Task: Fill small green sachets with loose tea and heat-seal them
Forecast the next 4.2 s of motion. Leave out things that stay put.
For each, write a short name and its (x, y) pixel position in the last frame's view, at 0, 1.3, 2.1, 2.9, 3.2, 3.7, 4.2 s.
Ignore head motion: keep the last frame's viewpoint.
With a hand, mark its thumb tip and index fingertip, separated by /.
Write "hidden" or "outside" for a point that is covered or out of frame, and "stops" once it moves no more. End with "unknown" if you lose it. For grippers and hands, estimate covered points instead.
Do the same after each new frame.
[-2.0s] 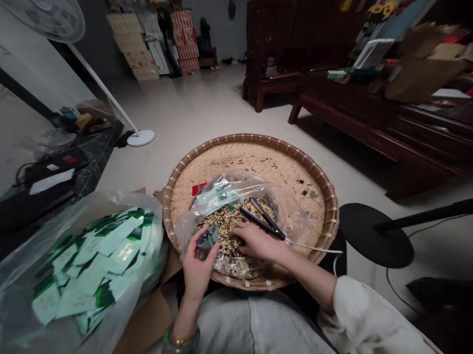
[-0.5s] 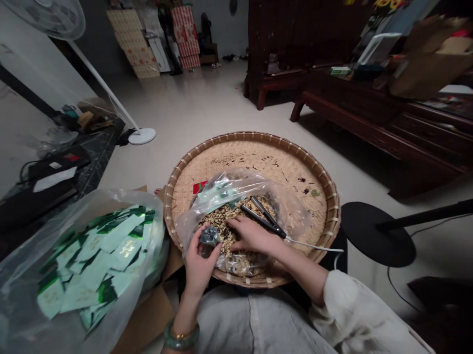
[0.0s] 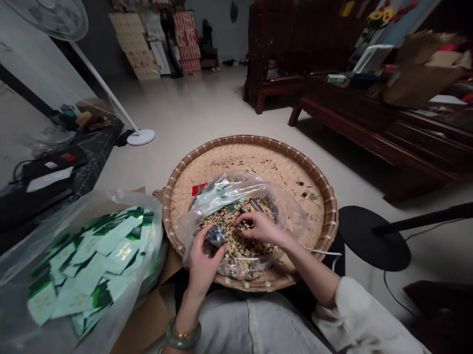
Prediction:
green tea sachet: (215, 237) (228, 231) (227, 234) (212, 234) (216, 232) (225, 233) (224, 235)
left hand: (222, 243)/(212, 226) (233, 235)/(228, 218) (228, 241)/(226, 221) (217, 237)/(210, 222) (219, 237)/(213, 222) (226, 238)/(221, 221) (227, 238)/(222, 222)
right hand: (242, 234)/(235, 226) (247, 211)/(237, 204) (247, 221)/(240, 209) (237, 234)/(229, 234) (243, 225)/(238, 224) (237, 222)/(231, 215) (232, 236)/(229, 228)

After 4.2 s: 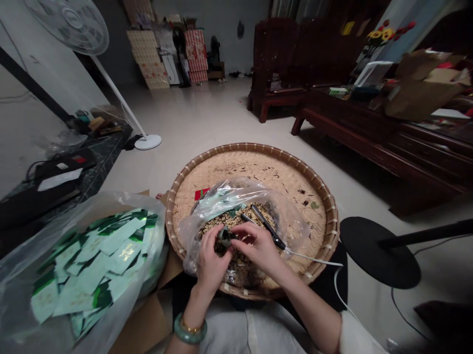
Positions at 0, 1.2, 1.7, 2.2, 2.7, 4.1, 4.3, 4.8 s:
green tea sachet: (225, 239) (233, 241) (233, 243) (232, 243) (235, 251) (229, 247) (231, 247) (235, 256)
black handheld heat sealer: (266, 226) (266, 226) (266, 226) (266, 226) (266, 226) (260, 217) (254, 230) (248, 235)
left hand: (227, 243)/(223, 226) (230, 245)/(232, 236) (230, 247)/(234, 237) (226, 247)/(231, 237) (230, 245)/(232, 242) (241, 250)/(234, 240) (243, 252)/(236, 241) (242, 249)/(240, 244)
right hand: (233, 240)/(229, 233) (247, 235)/(244, 235) (245, 236)/(239, 226) (251, 228)/(246, 228) (237, 239)/(243, 250) (263, 222)/(260, 236) (259, 231)/(259, 248) (252, 242)/(244, 238)

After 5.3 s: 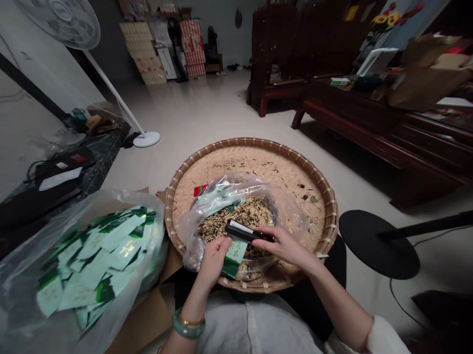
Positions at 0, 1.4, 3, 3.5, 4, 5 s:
green tea sachet: (234, 256) (232, 252) hidden (131, 217) stops
black handheld heat sealer: (249, 232) (252, 228) (260, 215) stops
stack of empty green sachets: (217, 199) (217, 199) (217, 199) (209, 205) (213, 208) (219, 214)
left hand: (232, 237)/(233, 249) (230, 238)/(231, 252) (154, 255)/(183, 230) (199, 220)/(195, 202) (211, 226)/(207, 213) (246, 259)/(246, 255)
right hand: (252, 242)/(247, 232) (254, 237)/(250, 230) (228, 206)/(226, 206) (218, 205)/(219, 200) unknown

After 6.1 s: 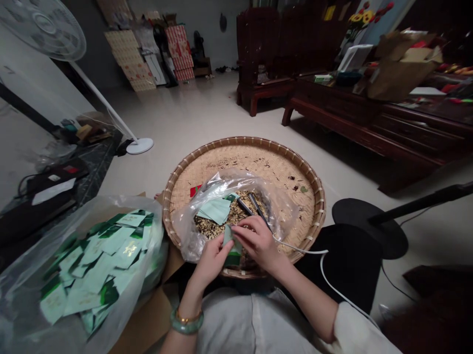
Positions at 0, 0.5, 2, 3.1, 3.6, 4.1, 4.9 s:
green tea sachet: (232, 246) (230, 246) (234, 229) (229, 228) (210, 224) (199, 226) (196, 228)
left hand: (234, 241)/(239, 239) (232, 241)/(236, 241) (228, 233)/(231, 229) (223, 237)/(226, 216) (216, 228)/(209, 222) (199, 229)/(198, 219) (206, 227)/(196, 221)
right hand: (238, 234)/(231, 228) (234, 234)/(226, 222) (241, 225)/(241, 230) (230, 221)/(223, 229) (241, 249)/(232, 223) (220, 252)/(211, 235) (229, 239)/(227, 235)

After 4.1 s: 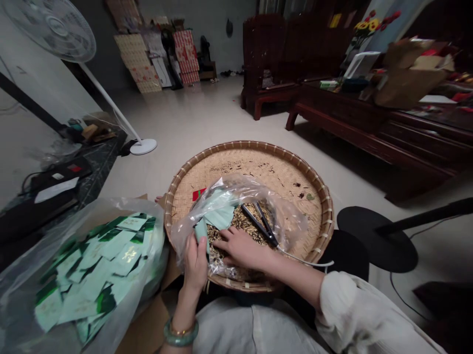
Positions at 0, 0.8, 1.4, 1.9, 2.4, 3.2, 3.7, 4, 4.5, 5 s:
green tea sachet: (202, 233) (199, 236) (209, 236) (212, 237) (214, 237) (218, 238) (219, 238) (218, 238) (220, 238) (226, 238)
left hand: (202, 237)/(201, 226) (210, 235)/(199, 228) (221, 241)/(207, 228) (223, 243)/(211, 227) (224, 243)/(211, 228) (227, 244)/(215, 227) (228, 244)/(217, 227) (227, 244)/(217, 227) (228, 244)/(217, 226) (235, 245)/(225, 222)
right hand: (223, 261)/(214, 242) (232, 248)/(230, 243) (242, 251)/(233, 224) (243, 255)/(231, 232) (247, 246)/(233, 227) (240, 243)/(231, 234) (240, 253)/(230, 229) (243, 240)/(235, 235) (249, 213)/(244, 216) (240, 231)/(235, 218)

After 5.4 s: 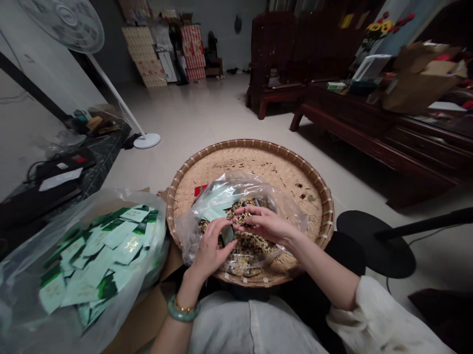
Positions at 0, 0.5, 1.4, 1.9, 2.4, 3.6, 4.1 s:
green tea sachet: (227, 235) (230, 235) (229, 232) (228, 222) (224, 229) stops
left hand: (233, 239)/(234, 223) (224, 238)/(236, 228) (225, 228)/(230, 229) (220, 229)/(226, 229) stops
right hand: (243, 223)/(238, 214) (239, 221)/(234, 215) (237, 220)/(226, 218) (244, 221)/(229, 221) (251, 220)/(242, 221) (247, 222)/(242, 221) (248, 220)/(243, 216)

